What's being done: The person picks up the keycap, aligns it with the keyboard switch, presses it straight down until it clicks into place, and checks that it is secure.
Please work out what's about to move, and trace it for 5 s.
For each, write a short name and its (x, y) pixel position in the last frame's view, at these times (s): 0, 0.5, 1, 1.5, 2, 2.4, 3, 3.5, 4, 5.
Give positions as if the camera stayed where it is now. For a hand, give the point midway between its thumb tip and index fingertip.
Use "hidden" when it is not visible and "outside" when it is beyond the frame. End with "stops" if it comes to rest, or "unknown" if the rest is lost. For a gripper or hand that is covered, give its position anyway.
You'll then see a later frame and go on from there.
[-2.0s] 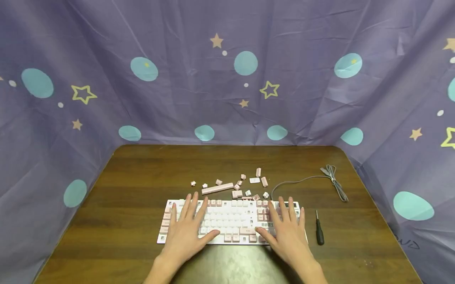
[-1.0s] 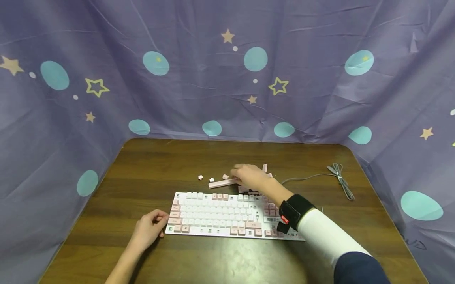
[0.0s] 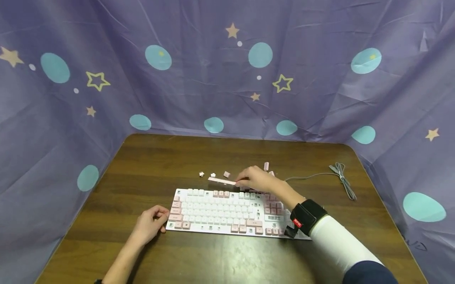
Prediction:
pink spacebar keycap: (223, 181) (220, 195) (209, 216) (209, 223) stops
left hand: (164, 213) (164, 213) (186, 212) (192, 224) (192, 225) (191, 227) (190, 227) (171, 206) (166, 207) (165, 209)
right hand: (230, 184) (229, 200) (219, 219) (217, 224) (218, 226) (217, 227) (219, 226) (235, 219) (255, 202) (259, 167)

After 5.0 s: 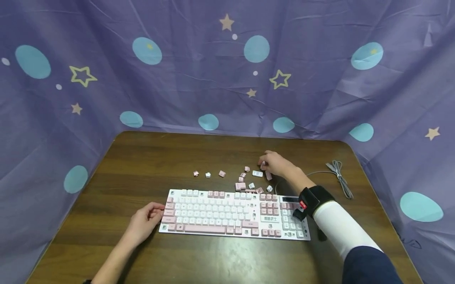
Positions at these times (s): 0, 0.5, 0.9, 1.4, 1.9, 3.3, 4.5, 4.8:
oblong pink plus keycap: (262, 163) (269, 167) (286, 184) (303, 205) (308, 216) stops
right hand: (255, 166) (262, 167) (278, 182) (296, 205) (301, 216) (296, 216) (296, 218) (296, 213)

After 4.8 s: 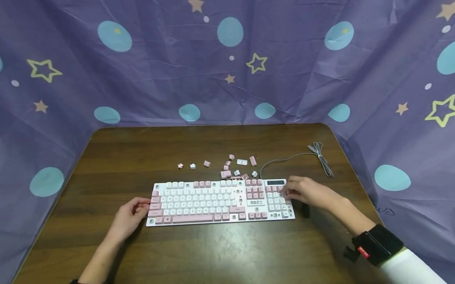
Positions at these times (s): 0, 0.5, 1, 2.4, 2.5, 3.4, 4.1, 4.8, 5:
small white keycap: (255, 174) (255, 174) (254, 174) (281, 193) stops
right hand: (279, 196) (261, 180) (249, 174) (276, 193) stops

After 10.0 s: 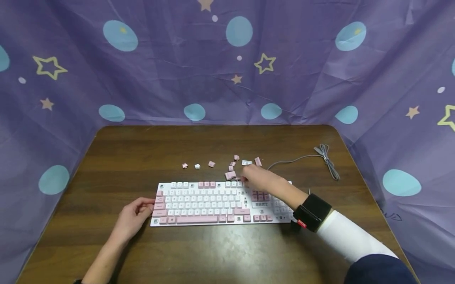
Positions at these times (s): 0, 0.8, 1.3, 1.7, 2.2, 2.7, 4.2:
wide white keycap: (247, 163) (247, 163) (245, 163) (247, 164) (248, 167) (252, 169) (285, 198)
right hand: (240, 184) (239, 181) (238, 163) (238, 164) (243, 167) (245, 171) (275, 200)

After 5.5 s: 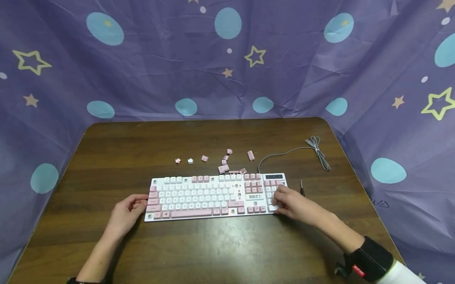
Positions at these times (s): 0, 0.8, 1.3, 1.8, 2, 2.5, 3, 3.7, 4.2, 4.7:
oblong pink enter keycap: (251, 155) (251, 155) (251, 155) (251, 155) (251, 155) (250, 155) (256, 155) (283, 181) (290, 197) (290, 204)

